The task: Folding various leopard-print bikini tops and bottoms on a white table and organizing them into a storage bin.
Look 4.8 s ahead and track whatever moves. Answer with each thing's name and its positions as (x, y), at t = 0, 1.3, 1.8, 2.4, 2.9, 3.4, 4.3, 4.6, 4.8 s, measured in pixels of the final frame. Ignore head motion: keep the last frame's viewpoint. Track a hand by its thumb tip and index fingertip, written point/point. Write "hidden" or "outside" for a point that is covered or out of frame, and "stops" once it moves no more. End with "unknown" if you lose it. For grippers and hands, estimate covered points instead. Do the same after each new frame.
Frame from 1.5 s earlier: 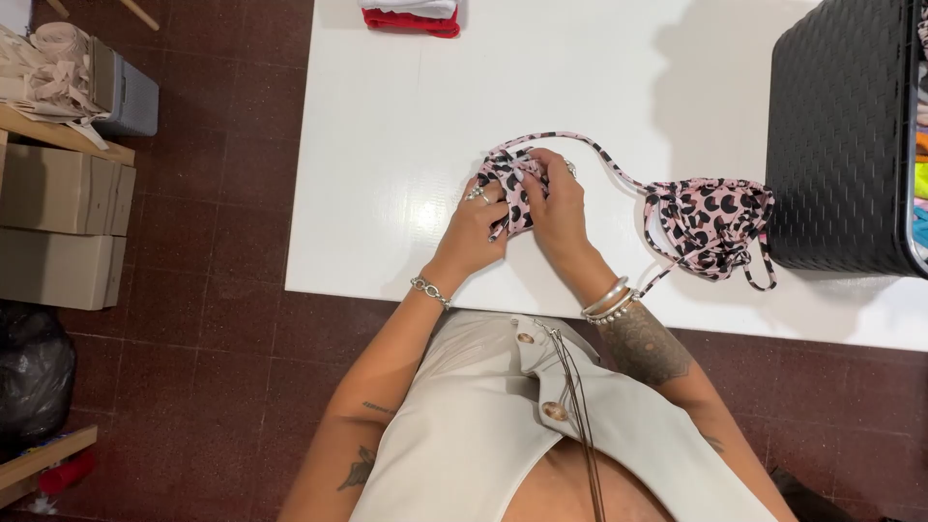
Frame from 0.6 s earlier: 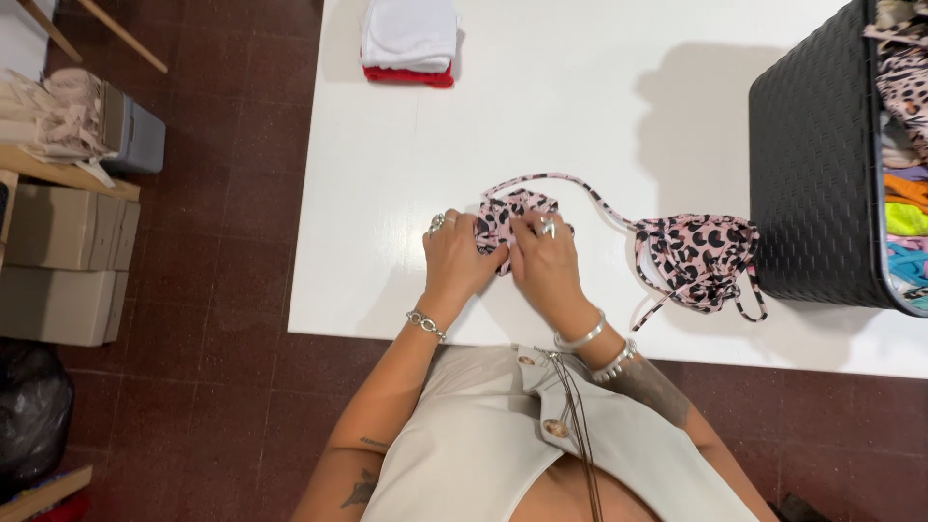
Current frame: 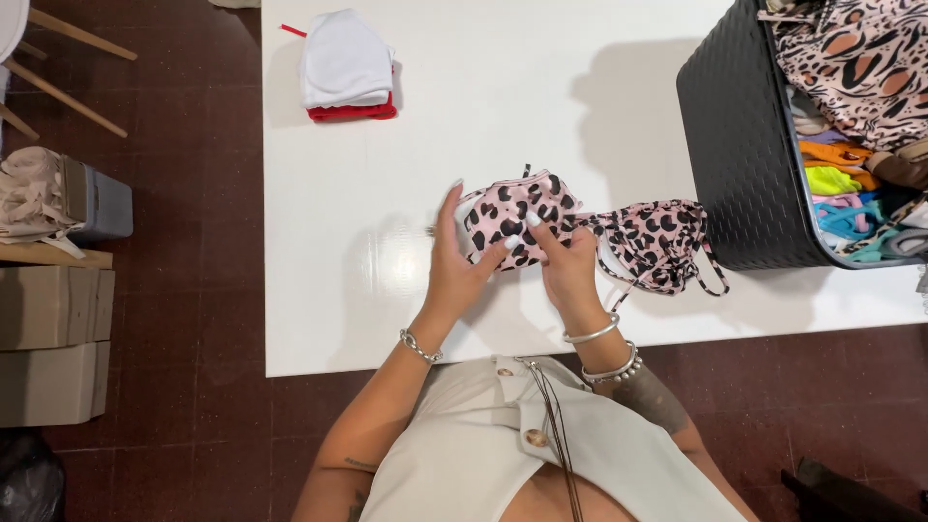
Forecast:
pink leopard-print bikini top: (519, 220) (479, 77) (471, 71) stops
pink leopard-print bikini top: (652, 245) (652, 245) (652, 245) (651, 234) (643, 224) (636, 228) (635, 243) (627, 246) (602, 241)
left hand: (514, 238)/(457, 186) (474, 81)/(450, 65) (468, 69)/(453, 19) (628, 226)/(640, 205) (625, 268)/(623, 248) (620, 299)/(619, 284) (606, 259)/(620, 261) (592, 261)/(619, 264) (583, 263)/(609, 267)
right hand: (532, 223)/(560, 240) (550, 227)/(575, 191) (668, 280)/(688, 265) (658, 277)/(674, 261) (635, 274)/(646, 260) (614, 296)/(628, 287) (651, 306)/(654, 282) (674, 317)/(697, 291) (732, 348)/(746, 337)

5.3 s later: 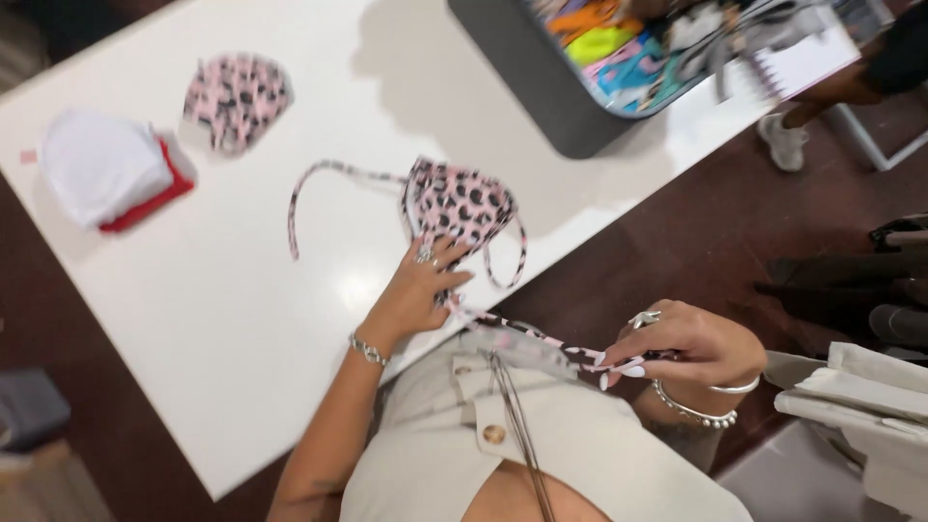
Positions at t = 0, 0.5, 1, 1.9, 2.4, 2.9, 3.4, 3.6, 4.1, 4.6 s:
pink leopard-print bikini top: (458, 206) (450, 217) (425, 213) (427, 222) (412, 226) (416, 265) (412, 279) (404, 278) (403, 265) (396, 266)
left hand: (455, 304)/(470, 280) (441, 284)/(458, 279) (427, 291)/(450, 247) (401, 195)/(393, 198) (388, 209)/(361, 212) (371, 248)/(348, 250) (360, 263)/(339, 260) (361, 262)/(339, 260) (358, 255)/(333, 255) (353, 254)/(327, 253)
right hand: (632, 369)/(598, 365) (504, 243)/(481, 216) (483, 233)/(475, 227) (456, 186)/(455, 187) (459, 217)/(481, 193) (482, 259)/(540, 197) (490, 310)/(522, 238) (485, 288)/(492, 255) (515, 248)/(523, 246) (480, 267)/(495, 260)

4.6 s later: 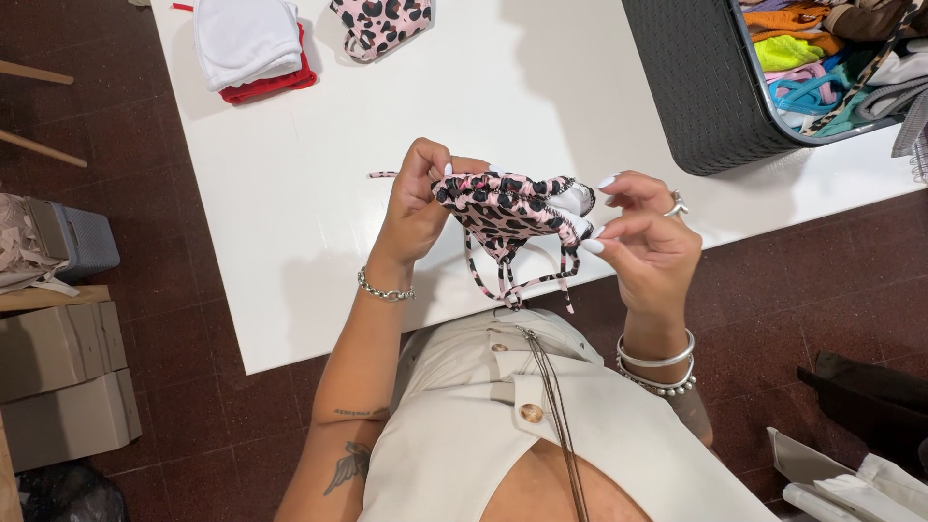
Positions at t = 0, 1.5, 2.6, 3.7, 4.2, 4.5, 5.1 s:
pink leopard-print bikini top: (512, 207) (511, 202) (532, 217) (549, 257) (565, 300) (485, 235) (441, 328)
left hand: (462, 186)/(439, 176) (467, 173)/(448, 163) (401, 161)/(494, 151) (527, 266)/(546, 209) (538, 318)/(567, 265) (455, 259)/(453, 196) (353, 335)/(389, 341)
right hand: (584, 239)/(600, 237) (596, 197)/(599, 192) (596, 258)/(592, 264) (580, 211)/(604, 173) (593, 240)/(565, 232) (673, 253)/(541, 213) (640, 264)/(617, 247)

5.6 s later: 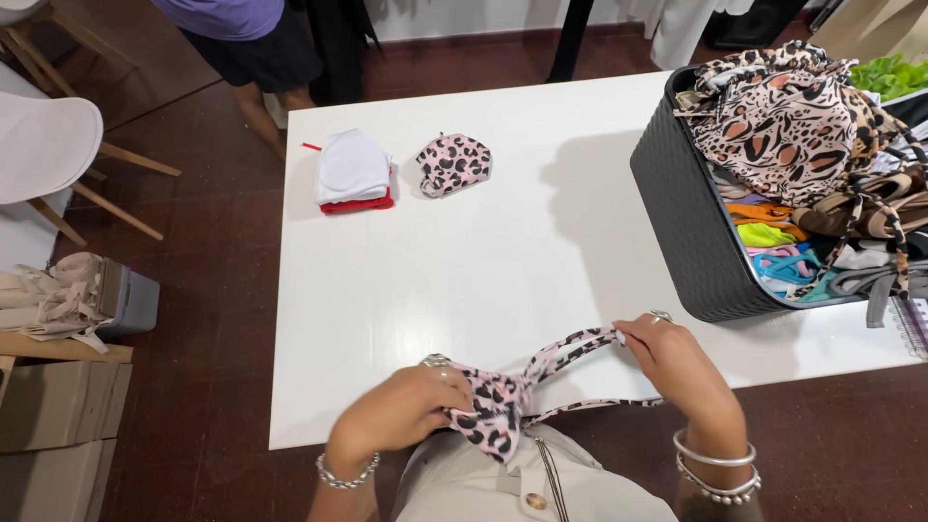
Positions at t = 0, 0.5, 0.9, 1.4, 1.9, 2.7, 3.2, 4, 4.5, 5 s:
pink leopard-print bikini top: (490, 407) (537, 415) (546, 428) (497, 317) (488, 314) (494, 324) (497, 317) (499, 316) (506, 319) (511, 312)
left hand: (449, 420)/(471, 418) (517, 415)/(526, 418) (521, 431)/(513, 436) (494, 359)/(494, 355) (543, 350)/(505, 265) (537, 292)/(540, 282) (513, 296)/(528, 285) (532, 309)/(521, 297) (546, 288)/(537, 315) (516, 266)/(531, 252)
right hand: (627, 338)/(614, 326) (554, 405)/(545, 406) (572, 429)/(544, 404) (551, 361)/(538, 344) (548, 326)/(537, 310) (556, 301)/(551, 284) (627, 336)/(619, 321) (548, 325)/(549, 289) (566, 263)/(564, 250) (537, 292)/(534, 279)

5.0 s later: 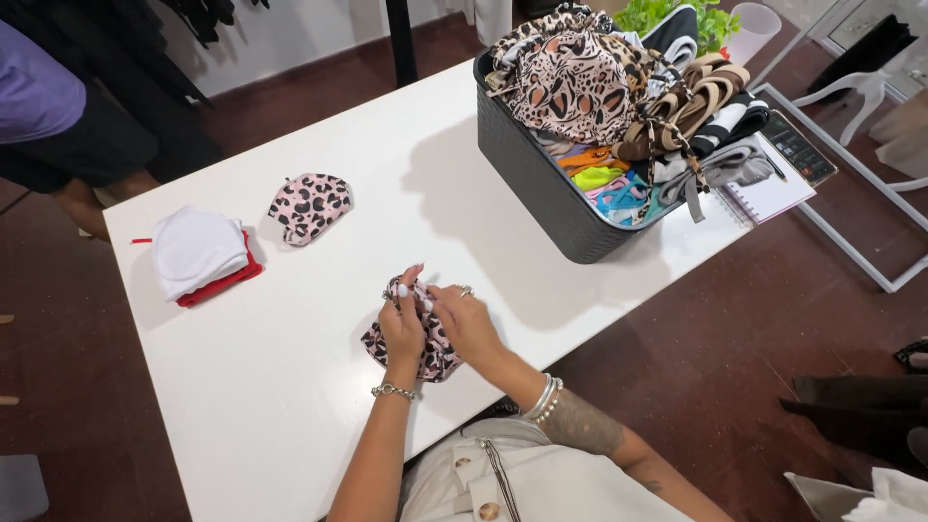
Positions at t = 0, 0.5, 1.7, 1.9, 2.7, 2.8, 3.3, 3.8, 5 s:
pink leopard-print bikini top: (416, 334) (408, 335) (420, 352) (418, 348) (415, 340) (412, 343) (411, 344) (412, 350) (406, 352)
left hand: (400, 289)/(414, 269) (418, 317)/(418, 261) (408, 323)/(414, 319) (403, 320)/(422, 307) (421, 317)/(413, 312) (424, 316)/(414, 311) (411, 316)/(403, 314) (411, 312)/(414, 309) (390, 343)/(400, 332)
right hand: (435, 303)/(427, 292) (426, 320)/(417, 300) (422, 306)/(421, 302) (429, 308)/(431, 299) (416, 318)/(420, 300) (420, 312)/(422, 300) (432, 309)/(423, 286) (413, 320)/(404, 303) (462, 353)/(464, 327)

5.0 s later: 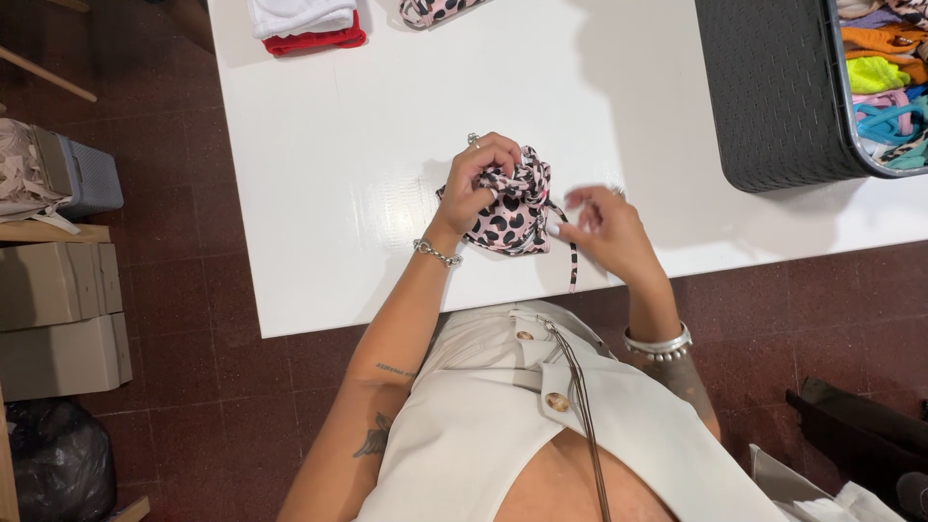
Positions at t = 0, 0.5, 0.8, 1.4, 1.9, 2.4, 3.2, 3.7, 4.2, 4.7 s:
pink leopard-print bikini top: (506, 207) (514, 206) (507, 202) (497, 196) (501, 190) (495, 156) outside outside outside outside
left hand: (492, 190)/(508, 182) (503, 195)/(524, 181) (507, 231)/(522, 186) (503, 239)/(508, 210) (495, 214)/(513, 189) (500, 141)/(489, 124) outside outside outside outside
right hand: (558, 232)/(571, 205) (564, 203)/(569, 200) (535, 216)/(542, 210) (532, 250)/(522, 201) (524, 229)/(536, 167) (540, 121)/(524, 137) outside outside (727, 51)/outside (912, 42)/outside

